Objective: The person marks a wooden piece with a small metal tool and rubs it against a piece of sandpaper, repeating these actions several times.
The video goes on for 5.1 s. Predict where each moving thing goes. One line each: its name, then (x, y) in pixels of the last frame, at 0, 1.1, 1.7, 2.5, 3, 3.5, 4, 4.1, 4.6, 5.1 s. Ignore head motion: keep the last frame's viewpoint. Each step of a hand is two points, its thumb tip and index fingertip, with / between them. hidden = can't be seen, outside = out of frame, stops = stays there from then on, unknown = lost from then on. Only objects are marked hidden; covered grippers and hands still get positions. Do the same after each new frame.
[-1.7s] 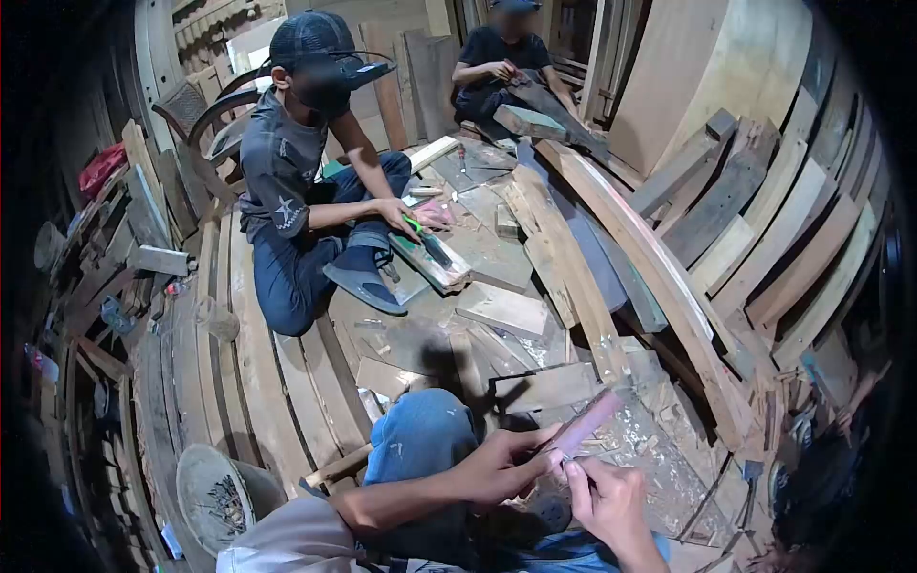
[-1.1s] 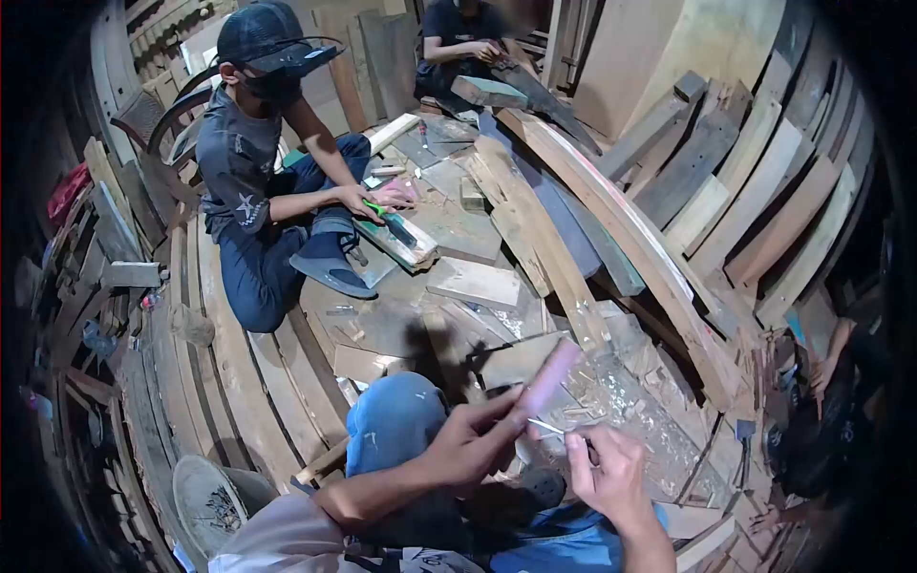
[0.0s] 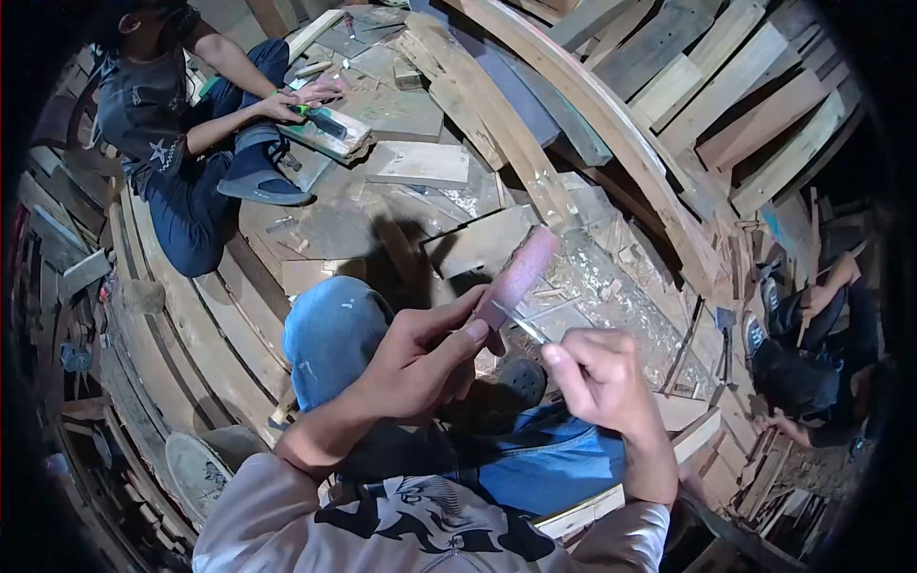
pink sandpaper-covered wooden block: (516, 278) (522, 302) (512, 289) (515, 284) (526, 300) (525, 301) (520, 295) (518, 292) (542, 309) (548, 319)
small thin metal tool: (533, 331) (503, 339) (501, 339) (533, 312) (526, 324) (522, 328) (501, 342) (552, 301) (543, 333) (557, 334)
left hand: (481, 324)/(500, 286) (486, 344)/(510, 318) (473, 336)/(497, 296) (477, 337)/(497, 291) (492, 349)/(506, 302) (491, 351)/(507, 304) (485, 346)/(502, 303) (484, 340)/(501, 298) (508, 362)/(525, 311) (510, 361)/(536, 319)
right hand: (549, 348)/(570, 369) (529, 347)/(528, 357) (516, 359)/(535, 375) (534, 336)/(546, 333) (531, 332)/(535, 339) (529, 337)/(535, 341) (516, 354)/(531, 359) (548, 320)/(563, 332) (544, 342)/(550, 346) (561, 340)/(567, 351)

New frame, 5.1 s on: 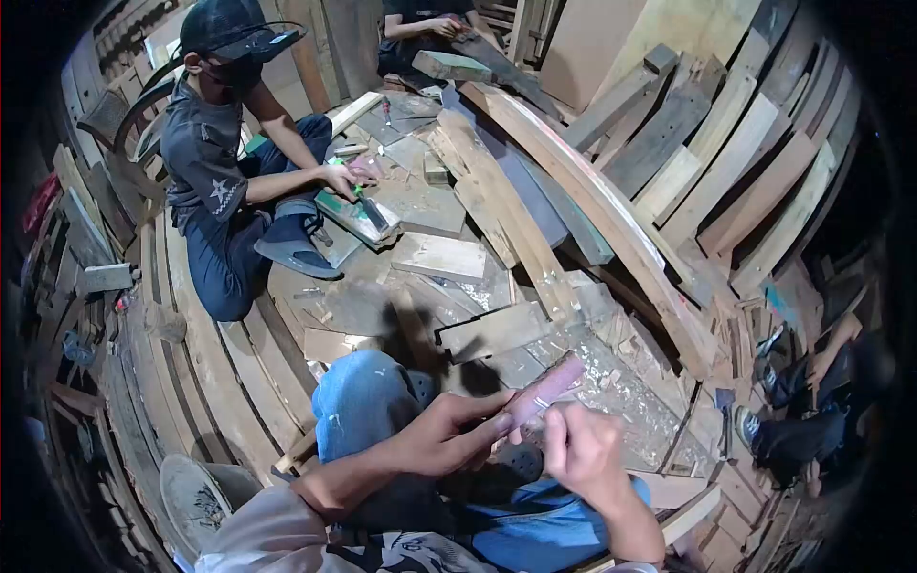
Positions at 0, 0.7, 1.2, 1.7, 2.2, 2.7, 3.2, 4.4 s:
small thin metal tool: (546, 405) (558, 385) (555, 390) (523, 407) (516, 404) (553, 380) (534, 400) (529, 396)
left hand: (507, 422)/(530, 393) (506, 416)/(519, 390) (506, 411)/(514, 410) (500, 407)/(515, 397) (499, 415)/(514, 402) (498, 413)/(514, 399) (502, 421)/(517, 406) (498, 411)/(508, 418)
right hand: (549, 410)/(554, 418) (560, 392)/(565, 405) (555, 397)/(560, 408) (532, 414)/(536, 424) (526, 410)/(531, 421) (556, 389)/(560, 399) (537, 407)/(542, 420) (537, 402)/(541, 418)

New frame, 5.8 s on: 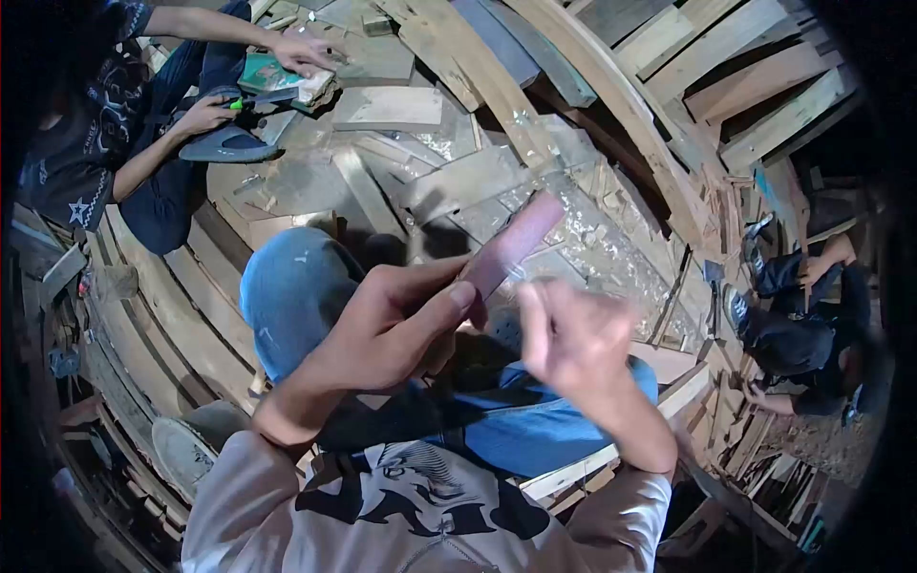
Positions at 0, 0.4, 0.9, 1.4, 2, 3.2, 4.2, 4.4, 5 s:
small thin metal tool: (519, 275) (546, 249) (511, 286) (503, 286) (539, 254) (511, 284) (543, 248) (555, 234) (535, 249)
left hand: (469, 288)/(493, 278) (473, 289)/(494, 273) (481, 286)/(503, 276) (482, 291)/(500, 271) (484, 280)/(504, 281) (474, 274)/(490, 297) (476, 289)/(492, 293) (483, 291)/(503, 286) (481, 287)/(498, 284)
right hand: (523, 282)/(539, 298) (544, 262)/(562, 289) (525, 294)/(540, 313) (513, 288)/(532, 306) (542, 264)/(554, 286) (515, 289)/(532, 309) (544, 265)/(558, 282) (559, 247)/(572, 273) (537, 260)/(551, 282)

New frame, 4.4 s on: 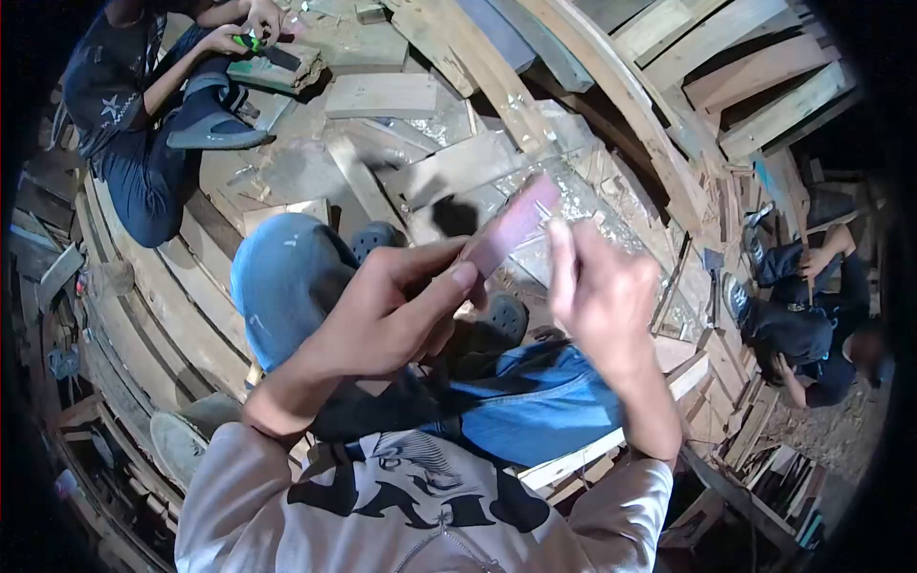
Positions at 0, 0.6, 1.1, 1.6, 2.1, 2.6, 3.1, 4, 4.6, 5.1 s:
pink sandpaper-covered wooden block: (509, 226) (504, 225) (499, 219) (486, 197) (472, 199) (461, 197) (485, 208) (489, 216) (479, 211) (475, 213)
small thin metal tool: (549, 215) (528, 230) (558, 190) (640, 251) (617, 262) (600, 276) (563, 272) (577, 309) (610, 301) (613, 300)
left hand: (473, 273)/(495, 269) (470, 269)/(489, 267) (468, 272)/(486, 269) (442, 241)/(474, 219) (463, 262)/(468, 218) (463, 265)/(462, 221) (471, 280)/(480, 227) (476, 286)/(480, 233) (470, 289)/(474, 226) (467, 285)/(473, 222)
right hand: (552, 228)/(566, 255) (530, 242)/(545, 265) (567, 204)/(578, 230) (617, 222)/(612, 241) (589, 241)/(587, 246) (566, 261)/(572, 261) (545, 280)/(557, 267) (557, 306)/(545, 279) (591, 314)/(563, 277) (608, 307)/(566, 287)

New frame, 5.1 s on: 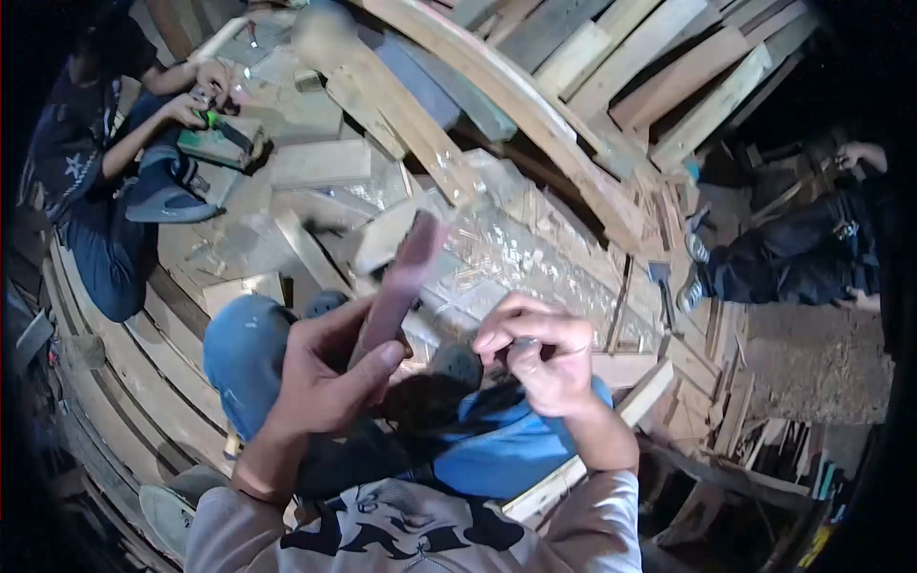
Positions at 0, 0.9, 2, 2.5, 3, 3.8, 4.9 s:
pink sandpaper-covered wooden block: (400, 286) (399, 296) (381, 287) (361, 271) (355, 271) (368, 279) (381, 283)
small thin metal tool: (521, 344) (427, 374) (416, 372) (393, 357) (398, 344) (407, 342) (420, 346)
left hand: (400, 349)/(401, 293) (417, 384)/(414, 322) (396, 371)/(399, 312) (373, 355)/(380, 299) (366, 341)/(369, 284) (378, 345)/(375, 285) (390, 350)/(385, 293)
right hand: (515, 351)/(482, 339) (431, 383)/(423, 363) (419, 380)/(414, 360) (401, 370)/(396, 346) (402, 351)/(394, 331) (427, 351)/(409, 331) (443, 350)/(430, 334)

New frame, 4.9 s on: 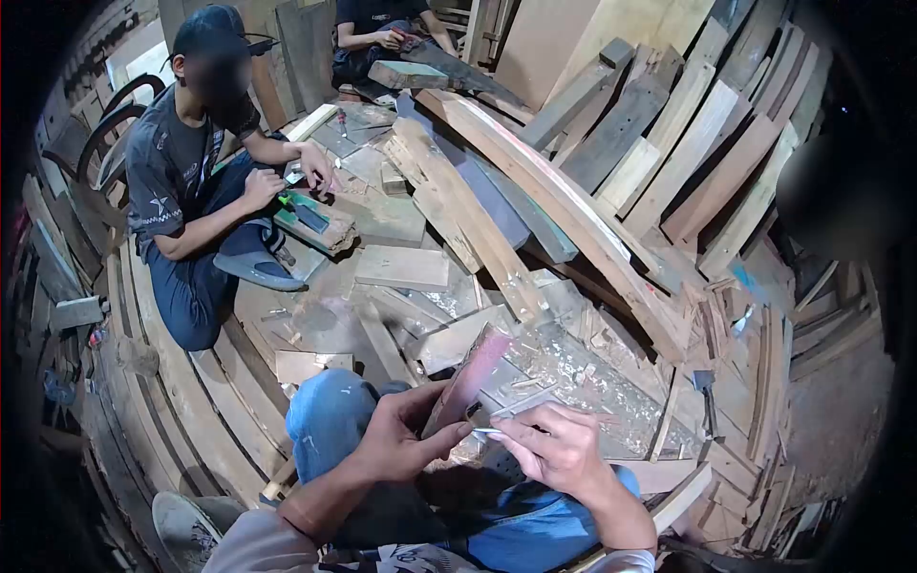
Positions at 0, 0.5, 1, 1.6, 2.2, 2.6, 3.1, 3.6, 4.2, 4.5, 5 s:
pink sandpaper-covered wooden block: (468, 381) (462, 377) (465, 381) (468, 378) (487, 389) (489, 387) (490, 388) (487, 388) (486, 389) (485, 390) (491, 423)
small thin metal tool: (490, 431) (491, 427) (488, 432) (489, 429) (495, 411) (495, 408) (494, 408) (491, 407) (477, 414) (506, 390) (519, 414)
left hand: (470, 430)/(469, 389) (467, 425)/(466, 384) (467, 430)/(466, 385) (470, 428)/(467, 390) (471, 425)/(482, 400) (470, 423)/(482, 395) (470, 422)/(477, 390) (469, 422)/(473, 393) (469, 420)/(480, 414) (473, 421)/(483, 416) (470, 452)/(483, 434)
right hand: (507, 436)/(500, 422) (509, 434)/(503, 420) (500, 437)/(497, 424) (501, 436)/(500, 424) (495, 417)/(502, 419) (494, 414)/(505, 417) (493, 413)/(505, 418) (492, 413)/(506, 420) (497, 415)/(507, 425) (510, 398)/(522, 408) (526, 421)/(534, 429)

